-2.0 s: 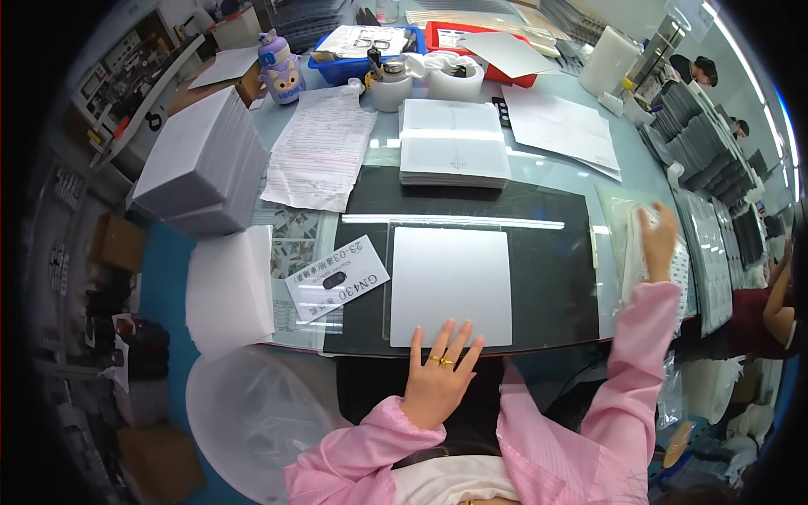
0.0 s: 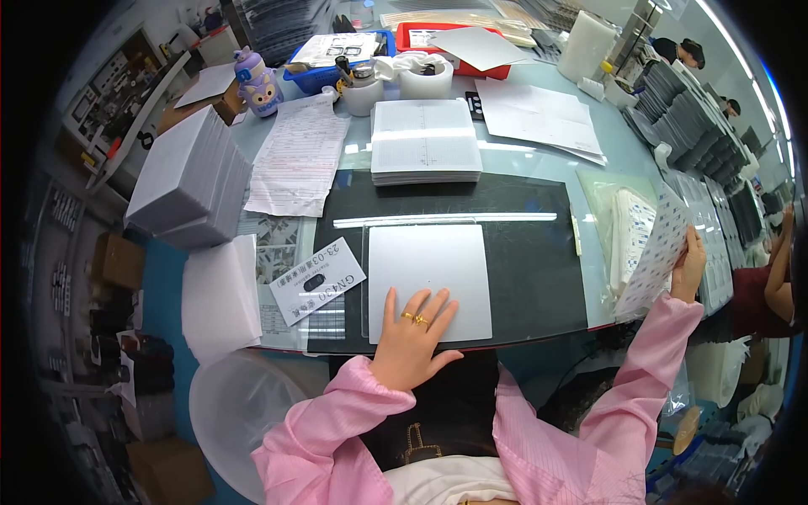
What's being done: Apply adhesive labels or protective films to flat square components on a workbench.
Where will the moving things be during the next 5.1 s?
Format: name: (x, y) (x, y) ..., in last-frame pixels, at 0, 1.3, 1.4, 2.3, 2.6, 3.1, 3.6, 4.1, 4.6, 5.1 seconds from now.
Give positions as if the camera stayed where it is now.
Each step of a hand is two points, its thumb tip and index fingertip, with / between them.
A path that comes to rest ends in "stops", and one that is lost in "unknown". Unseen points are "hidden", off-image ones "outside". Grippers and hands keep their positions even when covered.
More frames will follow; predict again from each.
3M adhesive sheet: (654, 255) (421, 374) (420, 370) (508, 179) (459, 269) (429, 279) (442, 277) (444, 278) (437, 278) (436, 277)
left hand: (458, 352)/(455, 305) (437, 343)/(436, 344) (429, 338)/(432, 342) (231, 332)/(227, 312) (336, 365)/(286, 299) (386, 343)/(380, 317) (373, 357)/(370, 350) (375, 358)/(371, 351) (374, 358)/(375, 346) (372, 358)/(376, 344)
right hand: (690, 228)/(685, 222) (462, 314)/(462, 303) (473, 302)/(474, 293) (602, 206)/(606, 202) (579, 231)/(580, 228) (481, 261)/(492, 222) stops

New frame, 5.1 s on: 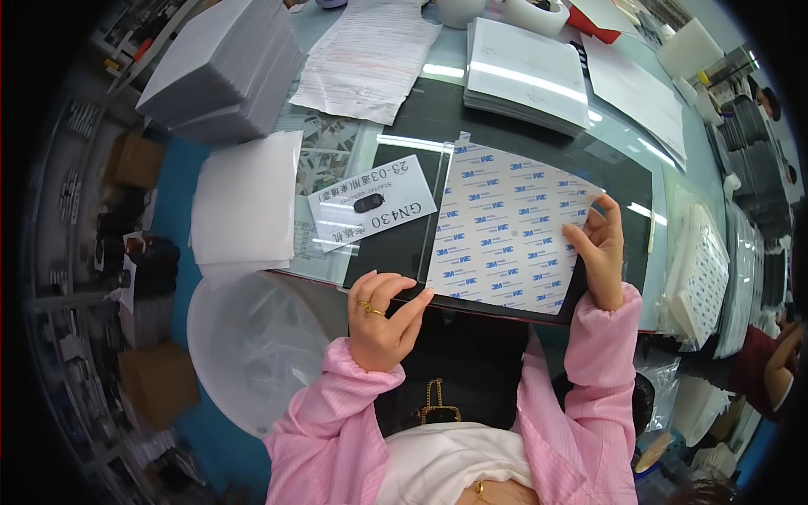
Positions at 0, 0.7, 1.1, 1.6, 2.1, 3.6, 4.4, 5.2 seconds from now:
GN430 scraper card: (370, 202) (370, 202) (370, 202) (370, 202) (370, 202) (534, 245) (535, 302) (421, 214)
left hand: (417, 306)/(429, 293) (428, 313)/(442, 297) (428, 311)/(441, 296) (468, 320)/(487, 307) (489, 324)/(508, 312) (518, 244)/(537, 232) (515, 305)/(533, 292) (422, 205)/(427, 206)
right hand: (566, 228)/(584, 194) (564, 229)/(584, 195) (561, 229)/(582, 195) (556, 230)/(580, 196) (552, 232)/(578, 198) (579, 209)/(585, 184) (614, 199)/(636, 181) (619, 203)/(638, 184)

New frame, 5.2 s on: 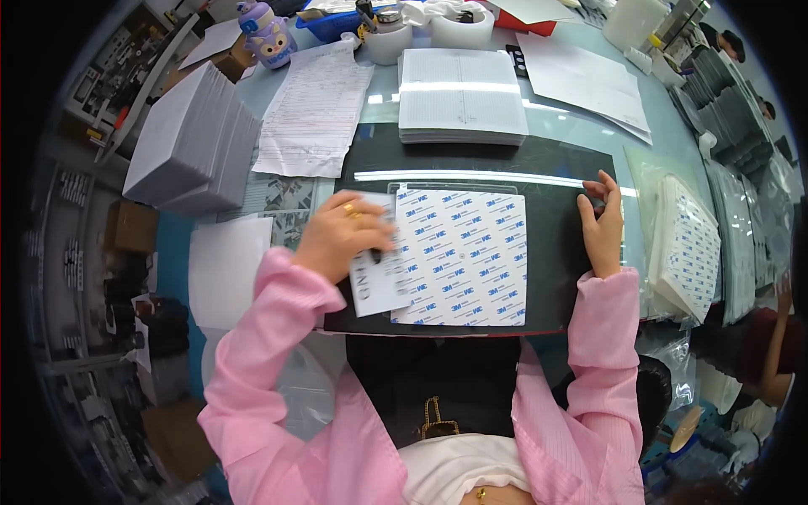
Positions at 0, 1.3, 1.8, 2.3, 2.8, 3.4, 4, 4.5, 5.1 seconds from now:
3M adhesive sheet: (461, 256) (461, 256) (461, 258) (463, 258) (463, 258) (463, 258) (463, 258) (462, 272) hidden
GN430 scraper card: (377, 255) (330, 271) (328, 274) (328, 274) (377, 332) (477, 353) (342, 247) (329, 263) (329, 263)
left hand: (378, 246)/(383, 246) (358, 286)/(377, 255) (490, 336)/(505, 311) (456, 342)/(460, 320) (369, 334)/(378, 317) (475, 361)/(474, 360) (347, 270)/(340, 244) (480, 330)/(497, 312) (406, 148)/(373, 119)
right hand: (581, 198)/(598, 174) (521, 184)/(525, 188) (523, 189)/(528, 194) (524, 190)/(529, 195) (523, 191)/(528, 194) (522, 194)/(528, 197) (527, 196)/(532, 197) (549, 188)/(541, 206) (513, 126)/(524, 107)

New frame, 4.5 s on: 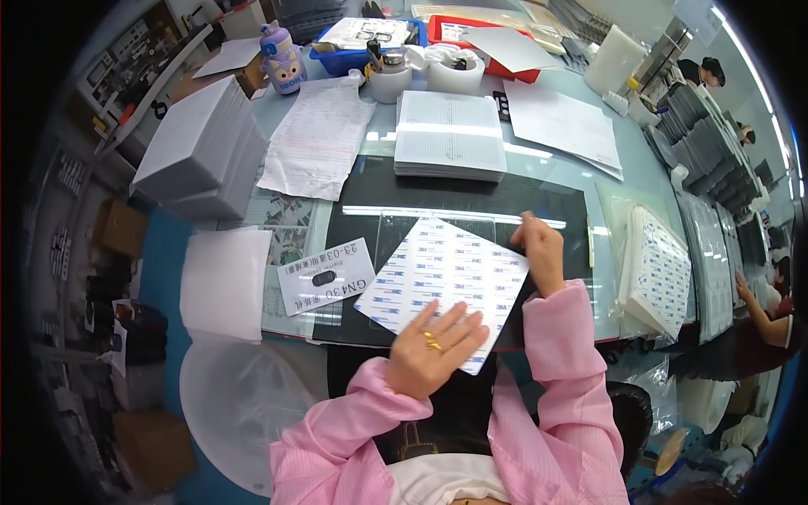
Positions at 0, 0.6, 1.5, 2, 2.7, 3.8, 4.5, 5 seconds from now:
square metal plate with printed grid: (183, 130) (183, 130) (183, 130) (183, 130) (182, 126) (444, 257) (442, 278) (442, 279)
left hand: (459, 341)/(474, 323) (400, 178)/(372, 151) (278, 142)/(272, 120) (192, 152)/(190, 148) (186, 150)/(186, 148) (407, 320)/(383, 270) (381, 337)/(378, 307) (385, 342)/(383, 311)
right hand: (523, 219)/(516, 236) (493, 164)/(504, 147) (518, 171)/(522, 157) (486, 207)/(488, 191) (483, 212)/(484, 194) (503, 195)/(482, 202) (495, 195)/(471, 211) (493, 197)/(471, 218)

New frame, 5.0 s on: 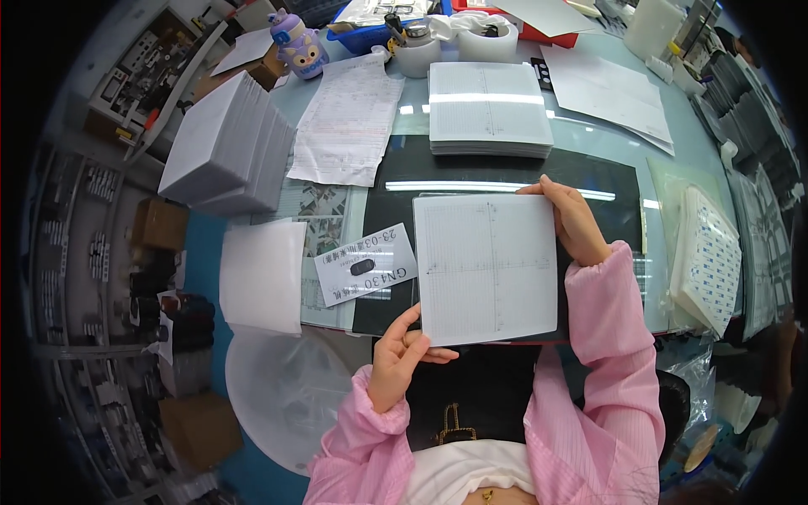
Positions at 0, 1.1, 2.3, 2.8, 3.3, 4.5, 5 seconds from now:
square metal plate with printed grid: (487, 268) (503, 261) (516, 254) (527, 251) (526, 249) (499, 325) (509, 262)
clear protective film: hidden hidden hidden hidden hidden (470, 318) (459, 305)
left hand: (427, 336)/(425, 302) (423, 330)/(433, 333) (436, 330)/(453, 337) (479, 333)/(489, 330) (471, 318)/(498, 310) (496, 318)/(478, 295) (452, 373)/(471, 362)
right hand: (540, 176)/(518, 199) (545, 179)/(528, 182) (554, 176)/(540, 180) (559, 176)/(546, 184) (551, 179)/(535, 189) (491, 181)/(528, 210) (513, 166)/(509, 155)

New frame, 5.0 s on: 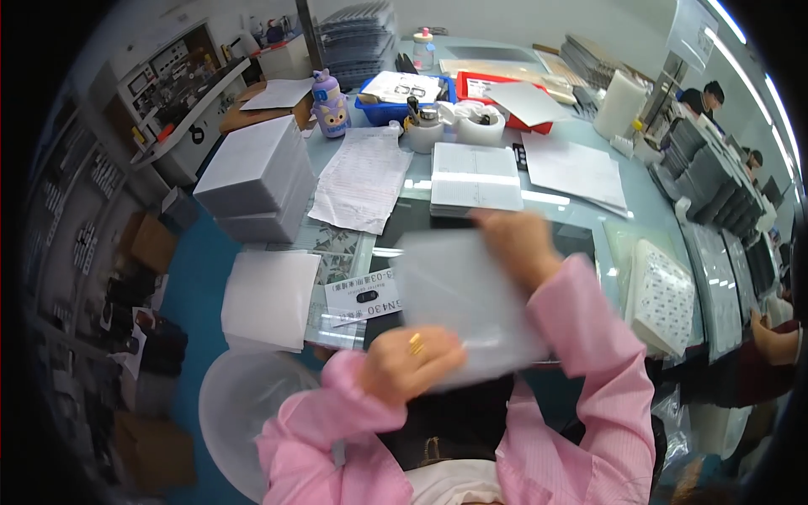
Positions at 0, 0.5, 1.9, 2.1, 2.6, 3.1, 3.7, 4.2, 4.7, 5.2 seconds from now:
square metal plate with printed grid: (486, 297) (485, 268) (527, 317) (540, 313) (538, 298) (536, 303) (529, 317) (467, 307) stops
left hand: (444, 365)/(460, 352) (228, 434)/(219, 427) (457, 305)/(466, 300) (499, 347)/(501, 337) (485, 333)/(492, 327) (478, 333)/(487, 328) (501, 358)/(521, 356) (490, 389)/(493, 367) (480, 390)/(492, 354) (475, 388)/(493, 356)
right hand: (491, 225)/(489, 218) (531, 202)/(539, 236) (577, 210)/(564, 244) (598, 214)/(582, 245) (585, 215)/(566, 232) (556, 215)/(531, 237) (519, 223)/(512, 257) (481, 242)/(502, 260) (479, 245)/(497, 258) (499, 244)/(506, 233)

